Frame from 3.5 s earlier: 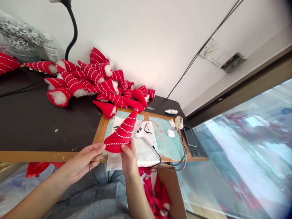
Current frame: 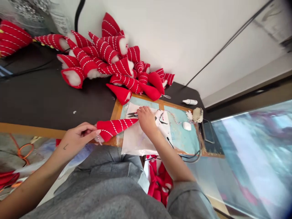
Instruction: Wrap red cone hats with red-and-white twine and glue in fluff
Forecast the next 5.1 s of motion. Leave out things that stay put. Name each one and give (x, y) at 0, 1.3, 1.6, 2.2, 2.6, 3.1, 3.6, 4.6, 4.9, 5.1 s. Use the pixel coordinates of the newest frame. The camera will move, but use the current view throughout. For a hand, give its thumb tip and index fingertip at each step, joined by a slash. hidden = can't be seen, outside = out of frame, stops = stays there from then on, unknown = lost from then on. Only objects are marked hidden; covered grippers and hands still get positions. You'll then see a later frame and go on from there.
thread snips: (135, 114) hidden (103, 134) (111, 139) (95, 140) (92, 135) (92, 137) (159, 145) (166, 150) (155, 128)
length of red-and-white twine: hidden (98, 140) (98, 140) (91, 137) (90, 138) hidden hidden (106, 163) (109, 161) (124, 169)
right hand: (140, 114)/(138, 112) (126, 126)/(124, 126) (101, 135)/(98, 129) (107, 143)/(106, 130) (98, 143)/(91, 155) (92, 138)/(91, 148) (92, 139)/(90, 147) (157, 152)/(153, 138) (163, 149)/(161, 139) (154, 130)/(154, 124)

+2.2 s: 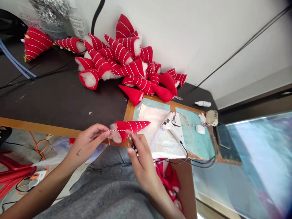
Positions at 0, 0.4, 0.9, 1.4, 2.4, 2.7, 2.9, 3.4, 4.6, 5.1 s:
red cone hat wrapped with twine: (126, 129) (126, 129) (126, 129) (126, 129) (126, 129) (126, 129) (126, 129) (128, 127) (133, 143) (143, 140)
thread snips: (132, 142) (115, 142) (113, 137) (113, 139) (179, 152) (185, 156) (172, 132) hidden (158, 115) (158, 115)
length of red-and-white twine: (109, 139) (107, 140) hidden hidden (117, 161) (118, 159) (131, 167) stops
left hand: (111, 131)/(109, 133) (111, 133)/(107, 133) (109, 135)/(108, 137) (110, 135)/(108, 138) (164, 205)/(157, 201) (151, 183)/(151, 185) (119, 146)/(115, 153) (121, 128)/(118, 129) (130, 126)/(127, 120) (142, 119)/(133, 119)
right hand: (126, 145)/(123, 132) (116, 145)/(108, 156) (112, 140)/(108, 149) (112, 140)/(107, 148) (175, 156)/(169, 142) (179, 153)/(176, 142) (168, 133)/(167, 126) (130, 119)/(126, 113) (132, 124)/(135, 120) (142, 115)/(142, 114)

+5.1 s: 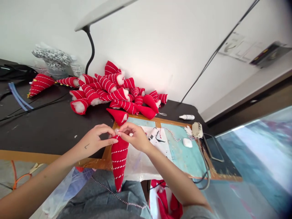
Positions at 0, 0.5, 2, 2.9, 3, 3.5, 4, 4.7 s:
red cone hat wrapped with twine: (119, 158) hidden (115, 137) stops
white hot glue gun: (154, 136) (154, 136) (131, 138) (129, 172) (130, 173) (146, 162) (152, 140) (153, 141)
right hand: (115, 134)/(119, 133) (157, 123)/(153, 115) (124, 146)/(130, 142) (120, 179)/(125, 185) (120, 180)/(126, 186) (143, 167)/(146, 169) (148, 147)/(151, 139) (120, 158)/(116, 159)

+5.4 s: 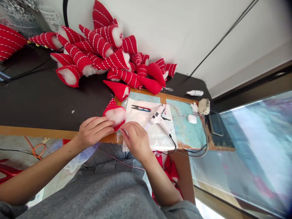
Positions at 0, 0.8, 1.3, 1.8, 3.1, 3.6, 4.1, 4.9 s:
red cone hat wrapped with twine: (115, 114) (115, 113) (116, 114) (116, 113) (116, 113) (116, 113) (116, 114) (105, 107)
left hand: (113, 128)/(113, 129) (111, 129)/(114, 130) (110, 129)/(113, 130) (110, 129)/(114, 130) (112, 129)/(114, 129) (111, 130)/(113, 129) (110, 129)/(113, 129) (110, 116)/(104, 117)
right hand: (123, 130)/(117, 130) (121, 126)/(116, 127) (123, 131)/(115, 128) (125, 129)/(120, 131) (121, 132)/(119, 129) (122, 130)/(119, 129) (126, 129)/(126, 131) (145, 136)/(144, 137)

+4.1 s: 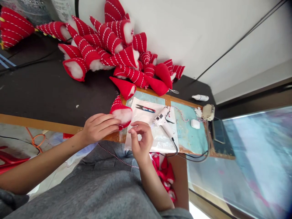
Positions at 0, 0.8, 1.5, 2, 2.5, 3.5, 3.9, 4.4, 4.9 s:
red cone hat wrapped with twine: (120, 113) (111, 104) (124, 144) (118, 132) (120, 128) (124, 129) (124, 129) (123, 129) (123, 116)
white hot glue gun: (162, 119) (162, 119) (162, 119) (163, 119) (166, 124) (143, 143) (144, 145) (140, 143) (166, 113)
left hand: (114, 127)/(116, 128) (115, 114)/(109, 115) (120, 112)/(122, 112) (116, 110)/(129, 117) (115, 104)/(127, 110) (122, 109)/(131, 113) (122, 111)/(130, 113) (123, 110)/(130, 112) (115, 99)/(125, 99)
right hand: (132, 129)/(131, 131) (149, 138)/(148, 138) (130, 134)/(137, 118) (163, 131)/(171, 117) (162, 128)/(164, 124) (139, 147)/(142, 150) (139, 146)/(142, 151) (137, 146)/(141, 149) (167, 120)/(166, 116)

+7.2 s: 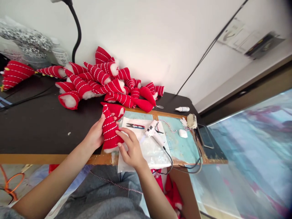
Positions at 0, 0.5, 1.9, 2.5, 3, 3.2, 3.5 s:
red cone hat wrapped with twine: (110, 133) (108, 135) (106, 139) (114, 149) (121, 113) hidden hidden
left hand: (106, 110)/(112, 116) (100, 115)/(113, 115) (103, 113)/(108, 111) (106, 125)/(119, 122) (125, 102)/(132, 103) unknown
right hand: (120, 144)/(115, 133) (112, 149)/(111, 130) (114, 147)/(121, 132) (120, 143)/(116, 139) (134, 148)/(120, 145) (141, 164)/(125, 161) (137, 188)/(123, 178)

